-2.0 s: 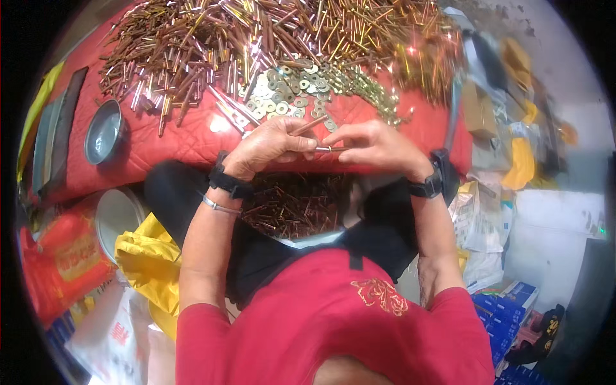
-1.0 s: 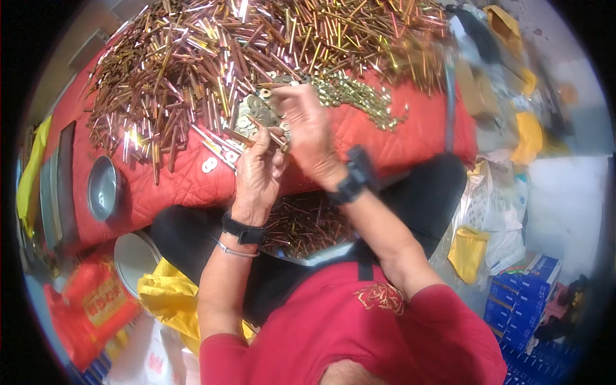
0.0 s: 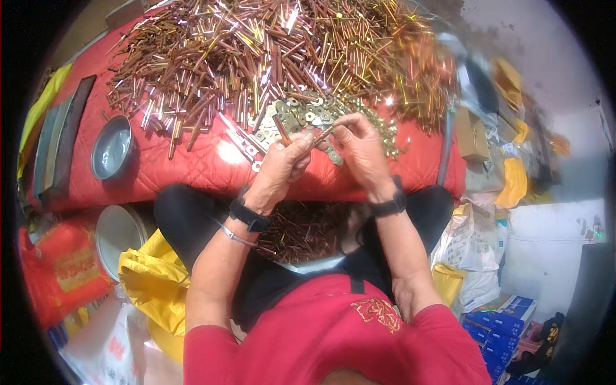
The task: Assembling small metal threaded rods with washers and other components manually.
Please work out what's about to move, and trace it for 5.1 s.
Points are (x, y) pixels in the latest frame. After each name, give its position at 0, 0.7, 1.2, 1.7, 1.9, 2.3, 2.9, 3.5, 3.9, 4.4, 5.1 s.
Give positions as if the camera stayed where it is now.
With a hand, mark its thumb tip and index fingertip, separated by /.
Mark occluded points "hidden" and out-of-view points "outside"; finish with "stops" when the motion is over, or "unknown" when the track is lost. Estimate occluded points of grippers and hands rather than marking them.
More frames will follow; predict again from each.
copper-colored metal sleeve: (316, 141) (316, 143) (320, 149) (321, 155) (319, 154) (319, 154) (319, 153) (323, 156) (316, 159) (324, 193) hidden
copper-colored metal sleeve: (282, 130) (285, 130) (290, 131) (297, 135) (292, 133) (293, 134) (292, 133) (294, 136) (292, 139) (307, 166) (323, 163)
brass threaded rod: (327, 132) (328, 135) (334, 141) (333, 151) (331, 148) (330, 150) (332, 148) (334, 151) (325, 156) (344, 192) hidden
small brass cone nut: (333, 127) (335, 131) (340, 137) (340, 147) (337, 146) (336, 148) (338, 145) (339, 149) (329, 154) (350, 192) hidden
left hand: (309, 136)/(322, 147) (311, 138)/(320, 149) (313, 142)/(319, 159) (319, 148)/(321, 166) (316, 146)/(318, 163) (316, 146)/(320, 164) (315, 145)/(318, 164) (315, 149)/(318, 166) (313, 150)/(316, 167) (327, 170)/(330, 176) (332, 162)/(338, 149)
right hand: (339, 129)/(338, 126) (336, 134)/(334, 127) (340, 141)/(335, 134) (343, 139)/(344, 153) (338, 142)/(340, 145) (336, 141)/(343, 140) (339, 140)/(341, 144) (339, 142)/(341, 149) (335, 141)/(336, 149) (352, 113)/(361, 114) (379, 117)/(377, 110)

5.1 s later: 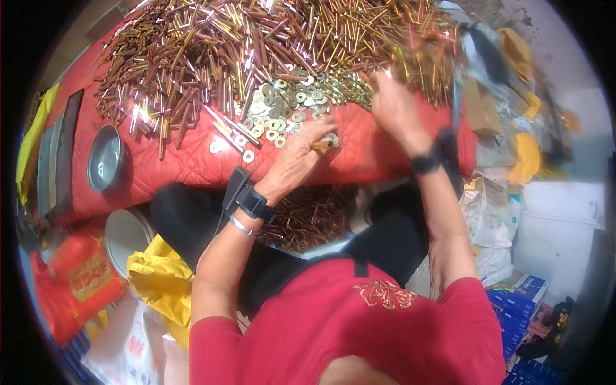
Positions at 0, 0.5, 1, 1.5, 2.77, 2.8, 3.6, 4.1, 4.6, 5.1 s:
copper-colored metal sleeve: (321, 145) (296, 130) (282, 103) (275, 109) (291, 115) (292, 115) (283, 122) (306, 133) (314, 133) (316, 133)
brass threaded rod: (367, 80) (348, 146) (335, 142) hidden (322, 130) (323, 130) (287, 104) (322, 123) (325, 125) (328, 124)
left hand: (330, 144)/(336, 129) (303, 121)/(310, 118) (278, 109)/(289, 115) (283, 113)/(284, 113) (295, 118)/(301, 110) (296, 118)/(302, 110) (282, 115)/(292, 115) (315, 131)/(319, 127) stops
right hand: (379, 92)/(377, 84) (352, 150)/(350, 143) (338, 145)/(336, 142) (339, 141)/(334, 142) (338, 138)/(331, 125) (338, 138)/(331, 126) (333, 110)/(334, 105) (334, 116)/(324, 113) (333, 121)/(326, 111) (336, 121)/(333, 115)

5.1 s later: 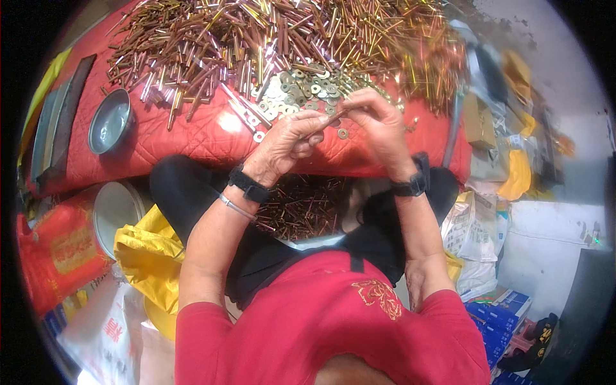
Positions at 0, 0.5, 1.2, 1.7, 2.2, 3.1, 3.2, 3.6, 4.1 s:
copper-colored metal sleeve: (327, 121) (329, 119) (333, 123) (333, 126) (333, 126) (332, 131) (338, 131) (330, 140) hidden
brass threaded rod: (339, 115) (340, 112) (343, 119) (340, 124) (339, 123) (346, 126) (347, 126) hidden hidden
left hand: (326, 118)/(329, 120) (326, 117)/(326, 123) (328, 124)/(327, 130) (328, 126)/(329, 130) (328, 124)/(328, 129) (330, 130)/(330, 135) (331, 130)/(332, 135) (326, 139)/(326, 138) (241, 114)/(255, 102)
right hand: (347, 113)/(346, 106) (349, 111)/(350, 106) (351, 107)/(349, 117) (343, 114)/(346, 121) (342, 117)/(348, 120) (344, 112)/(346, 124) (343, 119)/(345, 125) (337, 131)/(340, 139) (379, 75)/(377, 69)

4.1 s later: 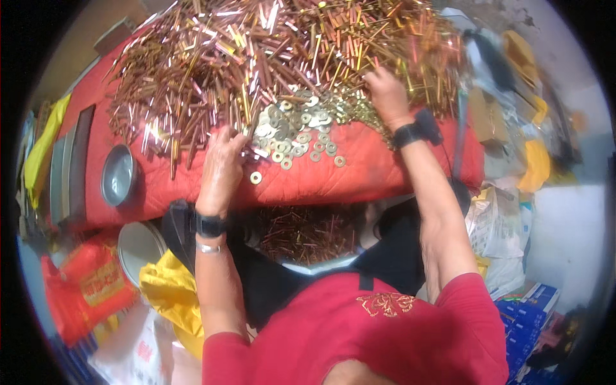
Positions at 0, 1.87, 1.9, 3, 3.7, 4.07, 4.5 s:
copper-colored metal sleeve: hidden (281, 131) (285, 130) (298, 148) (283, 156) (290, 156) (289, 155)
brass threaded rod: (375, 65) hidden hidden (313, 156) (285, 132) (298, 133) (296, 134)
left hand: (236, 155)/(247, 141) (277, 135)/(289, 128) (277, 135)/(290, 129) (283, 136)/(289, 133) (279, 135)/(291, 142) (287, 138)/(300, 147) (287, 140)/(299, 149)
right hand: (372, 87)/(368, 81) (338, 154)/(333, 152) (342, 156)/(334, 154) (328, 164)/(323, 160) (336, 122)/(343, 117) (344, 122)/(346, 114) (345, 117)/(344, 113)

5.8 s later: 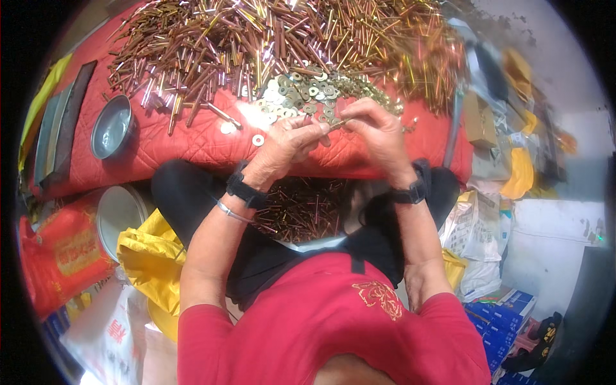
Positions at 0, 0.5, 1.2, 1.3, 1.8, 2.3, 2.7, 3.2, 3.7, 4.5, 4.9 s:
copper-colored metal sleeve: (328, 128) (334, 139) (329, 132) (329, 134) (330, 134) (332, 133) (327, 134) (329, 131) (338, 145) hidden hidden
copper-colored metal sleeve: hidden hidden hidden hidden hidden hidden hidden hidden hidden (336, 163) (321, 141)
brass threaded rod: (339, 124) (342, 136) (338, 128) (335, 131) (338, 131) (340, 129) (333, 132) (336, 128) (345, 142) hidden hidden
left hand: (324, 125)/(325, 141) (329, 137)/(321, 149) (325, 126)/(322, 144) (326, 127)/(322, 145) (327, 128)/(323, 145) (327, 128)/(325, 146) (322, 131)/(320, 148) (320, 129)/(319, 145) (330, 148)/(325, 161) (331, 160)/(347, 141) (329, 135)/(334, 121)
right hand: (346, 122)/(344, 111) (346, 131)/(351, 136) (347, 114)/(345, 117) (343, 118)/(346, 125) (347, 117)/(348, 126) (344, 124)/(347, 127) (334, 123)/(340, 124) (338, 122)/(338, 98) (339, 130)/(330, 119) (374, 88)/(373, 83) (371, 130)/(377, 127)

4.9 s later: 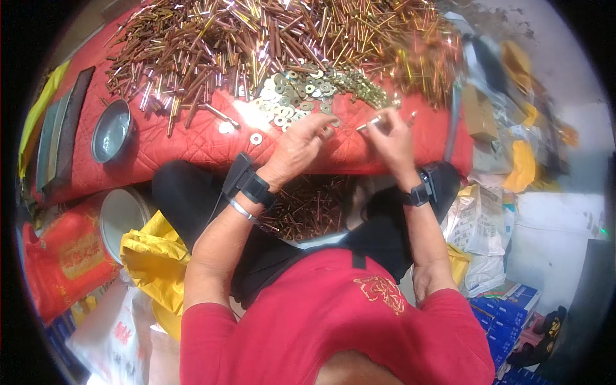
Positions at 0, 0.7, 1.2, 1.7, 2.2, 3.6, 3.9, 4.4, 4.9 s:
copper-colored metal sleeve: (319, 138) (291, 100) (300, 107) (304, 109) (304, 111) (321, 122) (328, 129) (330, 153) (327, 192)
brass threaded rod: (371, 122) (344, 125) (342, 126) (329, 119) (336, 127) (333, 116) (337, 122) (339, 148) hidden
left hand: (327, 132)/(332, 117) (296, 107)/(300, 109) (293, 105)/(297, 94) (291, 104)/(293, 100) (295, 107)/(295, 102) (317, 121)/(321, 131) (318, 119)/(324, 130) (324, 153)/(324, 160) (319, 188)/(324, 198)
right hand: (370, 125)/(375, 122) (350, 128)/(349, 126) (345, 128)/(341, 124) (339, 122)/(333, 111) (348, 110)/(346, 102) (340, 114)/(335, 100) (342, 121)/(335, 103) (344, 145)/(343, 145) (350, 187)/(353, 185)

